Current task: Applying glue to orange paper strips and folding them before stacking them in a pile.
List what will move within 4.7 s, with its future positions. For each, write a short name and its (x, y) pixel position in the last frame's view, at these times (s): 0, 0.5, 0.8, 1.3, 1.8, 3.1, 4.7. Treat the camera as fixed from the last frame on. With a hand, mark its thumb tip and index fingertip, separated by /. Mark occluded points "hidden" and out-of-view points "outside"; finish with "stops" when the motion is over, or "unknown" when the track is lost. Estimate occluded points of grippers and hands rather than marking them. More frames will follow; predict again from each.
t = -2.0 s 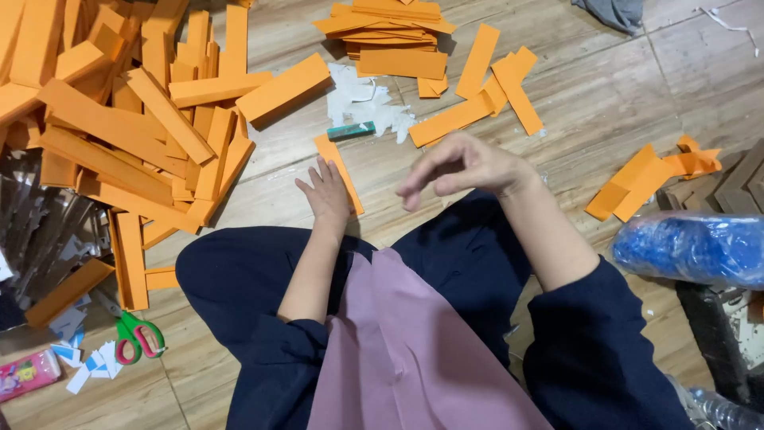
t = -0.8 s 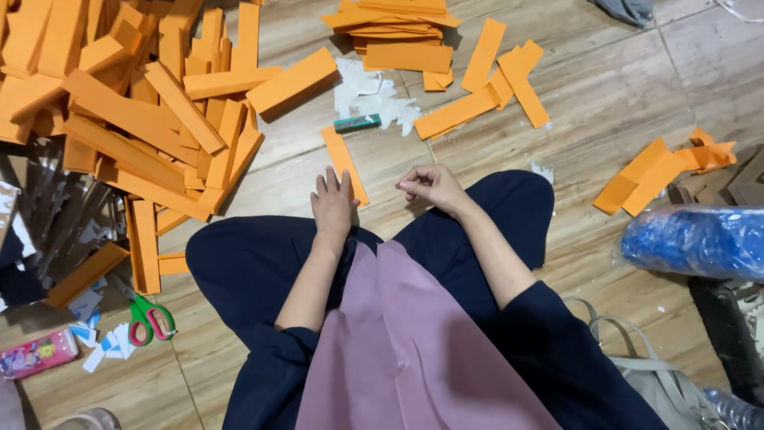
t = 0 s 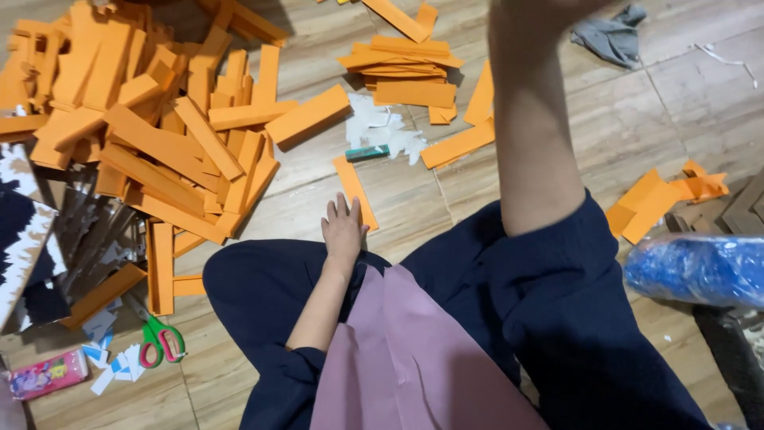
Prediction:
green lighter-shaped tool: (366, 152) (366, 152) (366, 152) (366, 152) (380, 151) (485, 201) (485, 201)
orange paper strip: (356, 193) (356, 193) (356, 193) (356, 193) (356, 193) (334, 214) hidden
left hand: (368, 227)/(356, 199) (368, 229)/(357, 201) (372, 226)/(360, 199) (374, 223)/(360, 194) (374, 215)/(354, 182) (347, 200)/(342, 196) (300, 195)/(274, 170)
right hand: (557, 2)/(557, 16) (547, 11)/(558, 31) (445, 186)/(453, 182) (384, 184)/(382, 175) (379, 160)/(377, 150) (368, 209)/(368, 199) (475, 154)/(479, 113)

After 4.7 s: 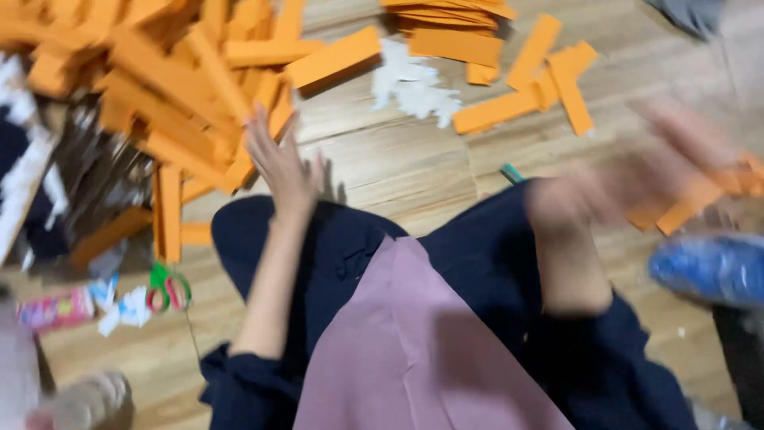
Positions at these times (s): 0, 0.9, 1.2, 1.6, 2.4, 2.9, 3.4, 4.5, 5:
orange paper strip: (333, 57) (333, 61) (333, 51) (331, 46) (407, 159) (396, 154) (400, 145) (395, 164) (396, 154)
left hand: (317, 150)/(291, 119) (314, 85)/(313, 77) (318, 72)/(320, 62) (314, 67)/(320, 60) (387, 175)/(376, 147) (366, 165)/(365, 144) (371, 156)/(375, 151) (376, 164)/(373, 167) (368, 172)/(365, 175)
right hand: (528, 122)/(541, 72) (496, 129)/(513, 100) (494, 119)/(512, 97) (492, 115)/(512, 96) (422, 156)/(425, 146) (420, 155)/(419, 142) (422, 144)/(422, 133) (400, 156)/(406, 156) (391, 164)/(399, 163)

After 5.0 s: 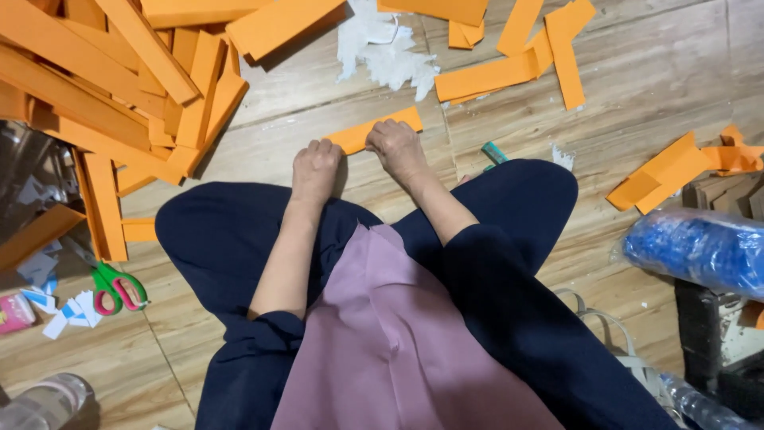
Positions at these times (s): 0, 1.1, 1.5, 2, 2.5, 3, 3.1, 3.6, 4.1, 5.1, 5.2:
orange paper strip: (368, 133) (362, 130) (358, 133) (358, 132) (359, 132) (360, 130) (359, 133) (358, 130) (354, 133) (351, 120) (351, 119)
left hand: (338, 152)/(334, 156) (334, 147)/(323, 145) (383, 186)/(372, 132) (390, 183)/(375, 129) (391, 181)/(374, 127) (398, 179)/(386, 127) (398, 179)/(386, 127) (393, 183)/(384, 128) (336, 164)/(322, 140) (368, 153)/(362, 105) (369, 153)/(358, 99)
right hand: (362, 144)/(372, 143) (366, 137)/(369, 135) (368, 139)/(366, 135) (381, 137)/(383, 133) (387, 133)/(393, 131) (396, 130)/(400, 128) (397, 130)/(403, 128) (394, 148)/(390, 130) (382, 169)/(388, 130) (378, 160)/(389, 161) (426, 148)/(430, 147)

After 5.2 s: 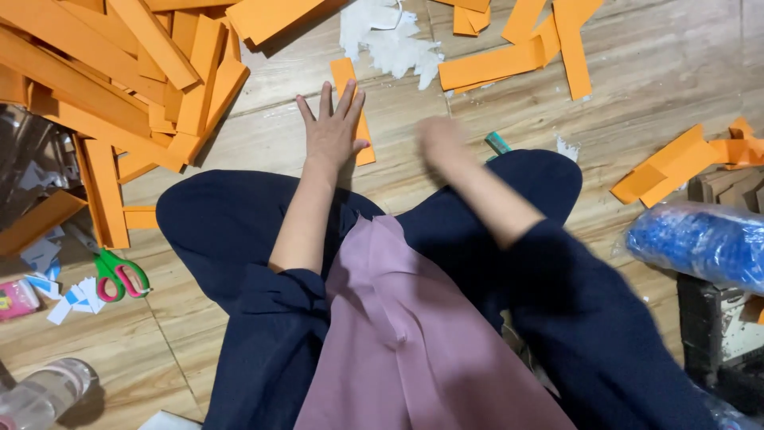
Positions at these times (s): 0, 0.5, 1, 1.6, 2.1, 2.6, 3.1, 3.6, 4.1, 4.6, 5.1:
green lighter-shaped tool: (499, 145) (453, 132) (387, 133) (373, 64) (372, 81) (391, 168) (386, 164) (375, 59) (417, 111) (458, 130) (498, 148)
orange paper strip: (277, 13) (277, 13) (277, 13) (277, 13) (277, 13) (277, 13) (277, 13) (277, 13) (277, 13) (277, 13) outside
left hand: (370, 144)/(361, 90) (370, 161)/(356, 85) (367, 163)/(347, 85) (368, 161)/(346, 84) (363, 166)/(346, 84) (358, 169)/(348, 91) (362, 169)/(345, 102) (357, 163)/(344, 98) (352, 111)/(360, 94) unknown
right hand: (429, 141)/(432, 140) (459, 135)/(462, 129) (386, 141)/(384, 131) (363, 75)/(359, 68) (368, 96)/(367, 86) (386, 167)/(382, 162) (381, 166)/(381, 160) (362, 81)/(360, 71) (409, 110)/(413, 96) (424, 117)/(430, 102) (386, 92)/(387, 88)

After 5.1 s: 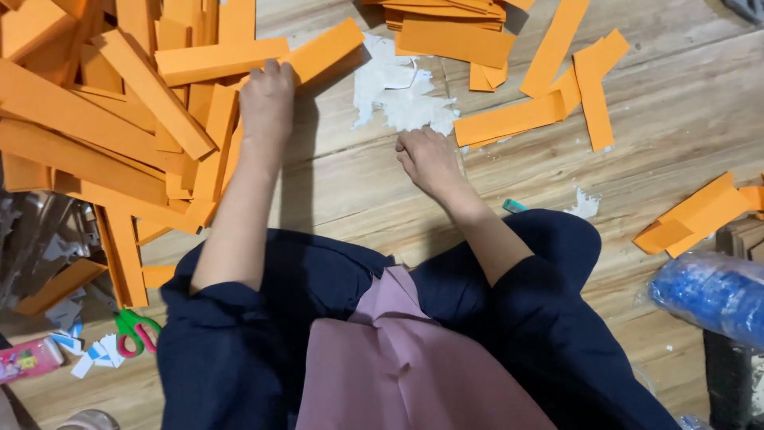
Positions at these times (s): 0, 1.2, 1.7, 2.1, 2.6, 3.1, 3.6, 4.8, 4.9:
orange paper strip: (308, 59) (305, 55) (305, 50) (306, 52) (306, 55) (303, 51) (372, 156) (378, 176) (378, 176)
left hand: (270, 89)/(280, 81) (288, 92)/(280, 68) (278, 85)/(281, 69) (275, 85)/(276, 82) (292, 93)/(276, 78) (281, 83)/(277, 71) (342, 175)/(348, 160) (356, 190)/(356, 184) (355, 190)/(357, 185)
right hand: (402, 154)/(403, 151) (402, 149)/(402, 150) (401, 147)/(403, 150) (403, 149)/(403, 152) (402, 149)/(403, 151) (401, 148)/(403, 150) (421, 140)/(406, 154) (401, 179)/(401, 170) (402, 178)/(403, 171)

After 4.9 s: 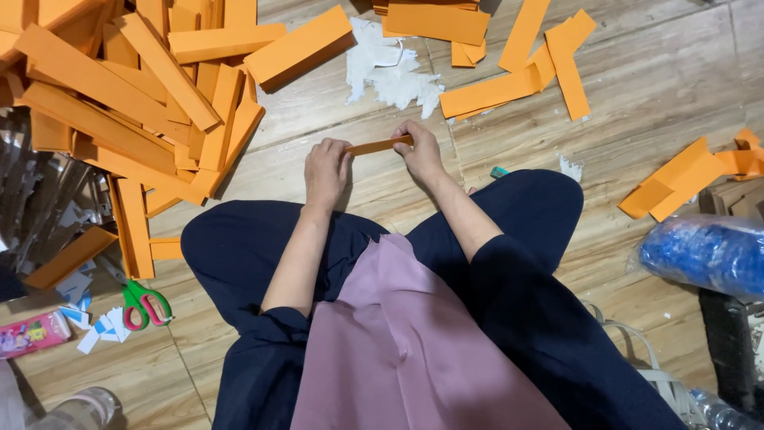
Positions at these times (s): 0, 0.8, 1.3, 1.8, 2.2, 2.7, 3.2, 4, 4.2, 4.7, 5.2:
orange paper strip: (371, 147) (380, 163) (373, 153) (376, 155) (376, 150) (375, 150) (381, 147) stops
left hand: (350, 154)/(351, 150) (357, 173)/(354, 165) (345, 160)/(339, 168) (347, 173)/(344, 177) (346, 168)/(344, 170) (345, 167)/(339, 168) (393, 208)/(388, 150) (401, 202)/(393, 152) (401, 202)/(393, 151) (417, 198)/(408, 146) (416, 196)/(407, 145)
right hand: (394, 146)/(394, 138) (386, 165)/(382, 158) (376, 152)/(385, 155) (376, 163)/(382, 165) (375, 158)/(380, 158) (377, 156)/(380, 155) (383, 146)/(385, 149) (405, 147)/(409, 146) (405, 146)/(409, 149) (417, 143)/(423, 141) (422, 141)/(424, 141)

